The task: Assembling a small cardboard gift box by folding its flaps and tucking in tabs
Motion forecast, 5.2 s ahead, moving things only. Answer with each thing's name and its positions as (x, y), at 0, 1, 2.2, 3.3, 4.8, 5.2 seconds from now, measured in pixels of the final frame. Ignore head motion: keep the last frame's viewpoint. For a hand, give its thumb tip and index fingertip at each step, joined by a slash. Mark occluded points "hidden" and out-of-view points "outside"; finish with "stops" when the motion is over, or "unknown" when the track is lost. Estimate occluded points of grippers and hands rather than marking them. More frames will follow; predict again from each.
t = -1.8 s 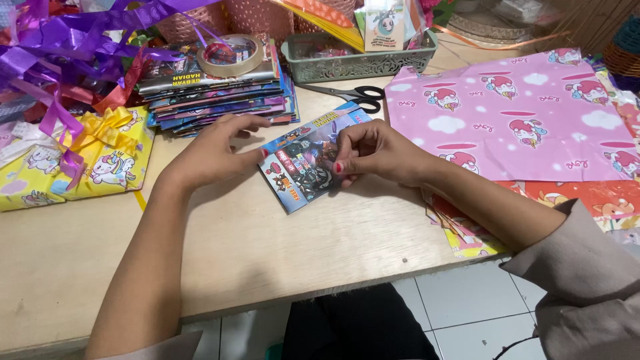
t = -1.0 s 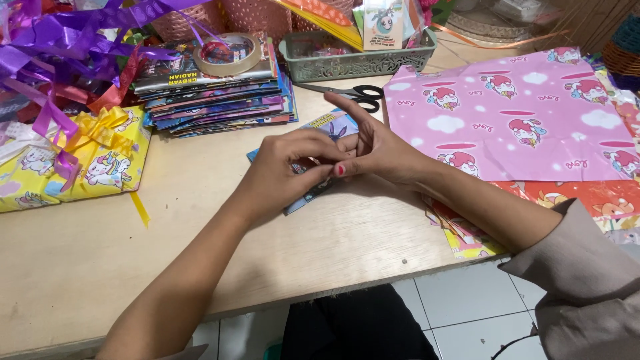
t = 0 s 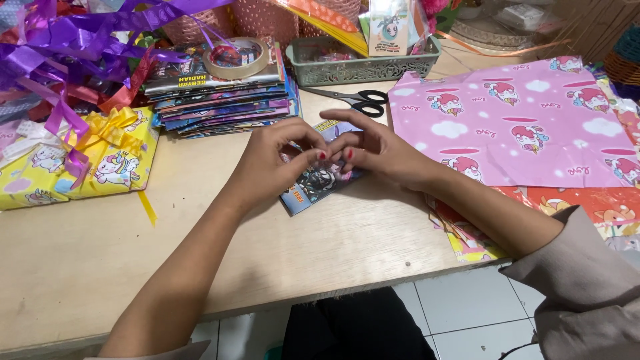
left hand: (320, 153)/(327, 149) (297, 131)/(294, 160) (306, 140)/(317, 140) (288, 155)/(284, 163) (284, 161)/(285, 167) (282, 161)/(284, 166)
right hand: (339, 156)/(320, 117) (349, 130)/(352, 156) (329, 140)/(330, 137) (294, 189)/(292, 179) (295, 174)/(292, 177) (291, 177)/(282, 175)

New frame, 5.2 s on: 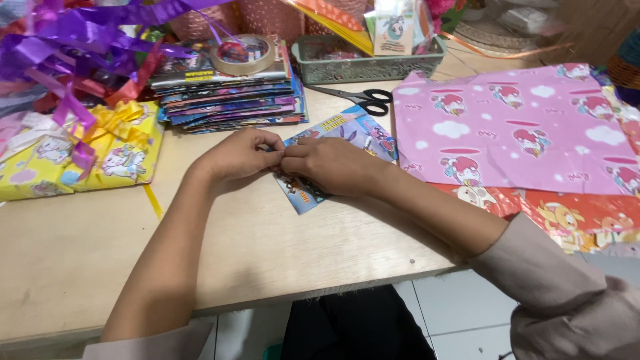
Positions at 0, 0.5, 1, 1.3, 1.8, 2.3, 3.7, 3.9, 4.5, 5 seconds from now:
flat blue printed cardboard gift box: (334, 158) (333, 159) (332, 160) (332, 162) (332, 162) (332, 161) (314, 108) (349, 104) (334, 114) (326, 125)
left hand: (288, 157)/(289, 162) (285, 160)/(287, 165) (300, 157)/(308, 155) (304, 152)/(313, 151) (305, 152)/(314, 147) (307, 153)/(310, 153) (246, 92)/(259, 129) (240, 95)/(248, 117) (278, 111)/(289, 113) (250, 88)/(267, 110)
right hand: (297, 173)/(288, 171) (318, 163)/(304, 162) (311, 155)/(314, 157) (308, 152)/(313, 153) (311, 148)/(315, 147) (309, 151)/(316, 150) (353, 104)/(346, 98) (422, 43)/(411, 77) (400, 53)/(381, 57) (379, 63)/(363, 57)

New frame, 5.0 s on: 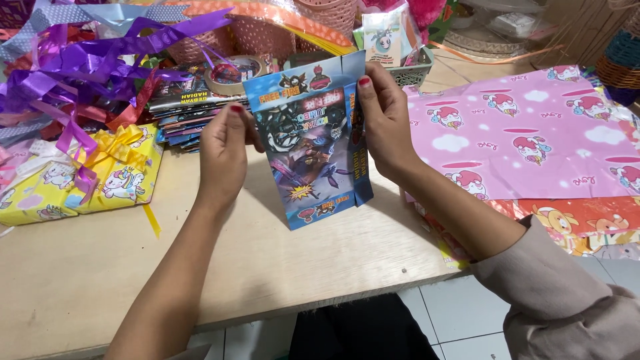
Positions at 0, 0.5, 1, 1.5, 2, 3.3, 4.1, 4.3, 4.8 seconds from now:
flat blue printed cardboard gift box: (312, 140) (289, 192) (276, 227) (275, 234) (275, 241) stops
left hand: (237, 108)/(255, 127) (282, 135)/(263, 122) (295, 162)/(273, 140) (287, 161)/(272, 140) (284, 164)/(274, 142) (283, 164)/(272, 142) (286, 187)/(267, 162) (283, 186)/(267, 162) (280, 184)/(268, 161)
right hand: (359, 78)/(344, 73) (315, 140)/(320, 70) (318, 163)/(298, 149) (316, 170)/(293, 160) (315, 168)/(296, 167) (309, 167)/(295, 166) (310, 183)/(293, 180) (307, 179)/(297, 182) (304, 179)/(294, 178)

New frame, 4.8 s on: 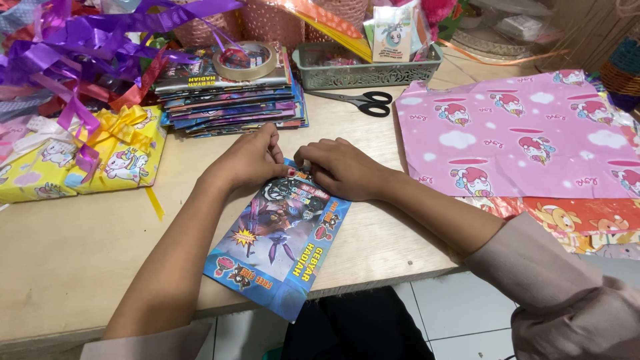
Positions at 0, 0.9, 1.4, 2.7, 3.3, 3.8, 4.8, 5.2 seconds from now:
flat blue printed cardboard gift box: (278, 236) (288, 243) stops
left hand: (286, 175)/(275, 151) (299, 181)/(288, 160) (304, 183)/(291, 161) (300, 183)/(287, 160) stops
right hand: (312, 170)/(301, 169) (321, 173)/(311, 174) (323, 175)/(310, 179) (324, 177)/(312, 167) (322, 175)/(318, 178) (327, 174)/(319, 174) (330, 175)/(329, 180) (336, 170)/(322, 177)

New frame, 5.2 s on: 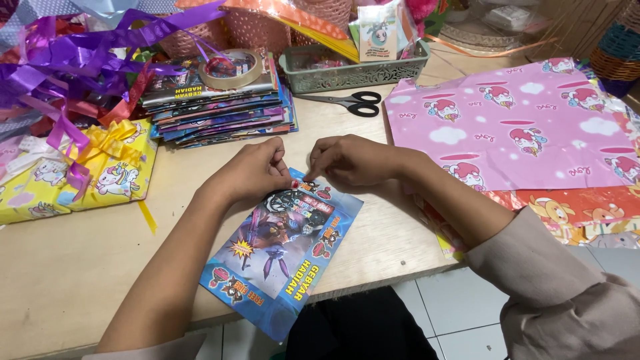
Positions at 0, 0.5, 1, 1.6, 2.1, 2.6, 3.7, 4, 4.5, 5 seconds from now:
flat blue printed cardboard gift box: (282, 250) (284, 248) (284, 251) (273, 249) (282, 249) (301, 228) (292, 237) (285, 239) (281, 241) (331, 206)
left hand: (288, 187)/(277, 167) (291, 186)/(280, 166) (311, 206)/(296, 171) (285, 180)/(271, 162) (284, 178)/(257, 161) (294, 156)/(267, 145) (293, 162)/(268, 146) (289, 163)/(267, 148) (285, 164)/(256, 149) (291, 137)/(264, 143)
right hand: (326, 173)/(312, 180) (326, 172)/(322, 183) (319, 178)/(318, 174) (307, 199)/(305, 174) (306, 187)/(306, 173) (307, 151)/(310, 163) (302, 163)/(306, 169) (306, 164)/(302, 174) (305, 164)/(301, 155) (307, 134)/(310, 129)

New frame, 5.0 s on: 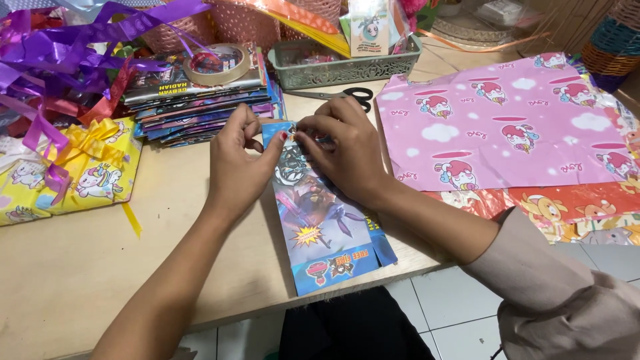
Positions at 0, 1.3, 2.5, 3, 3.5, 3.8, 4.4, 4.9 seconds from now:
flat blue printed cardboard gift box: (322, 205) (326, 210) (333, 241) (334, 243) (334, 242) (336, 242) (325, 220) (324, 214)
left hand: (281, 134)/(252, 141) (284, 142)/(257, 146) (300, 169)/(279, 162) (301, 171)/(285, 165) (298, 167)/(278, 161) (300, 169)/(281, 160) (285, 152)/(257, 142) (282, 146)/(252, 134)
right hand: (296, 131)/(299, 126) (313, 132)/(301, 101) (319, 170)/(322, 172) (318, 173)/(319, 171) (320, 172)/(319, 171) (323, 171)/(323, 171) (315, 150)/(309, 135) (303, 138)/(300, 137)

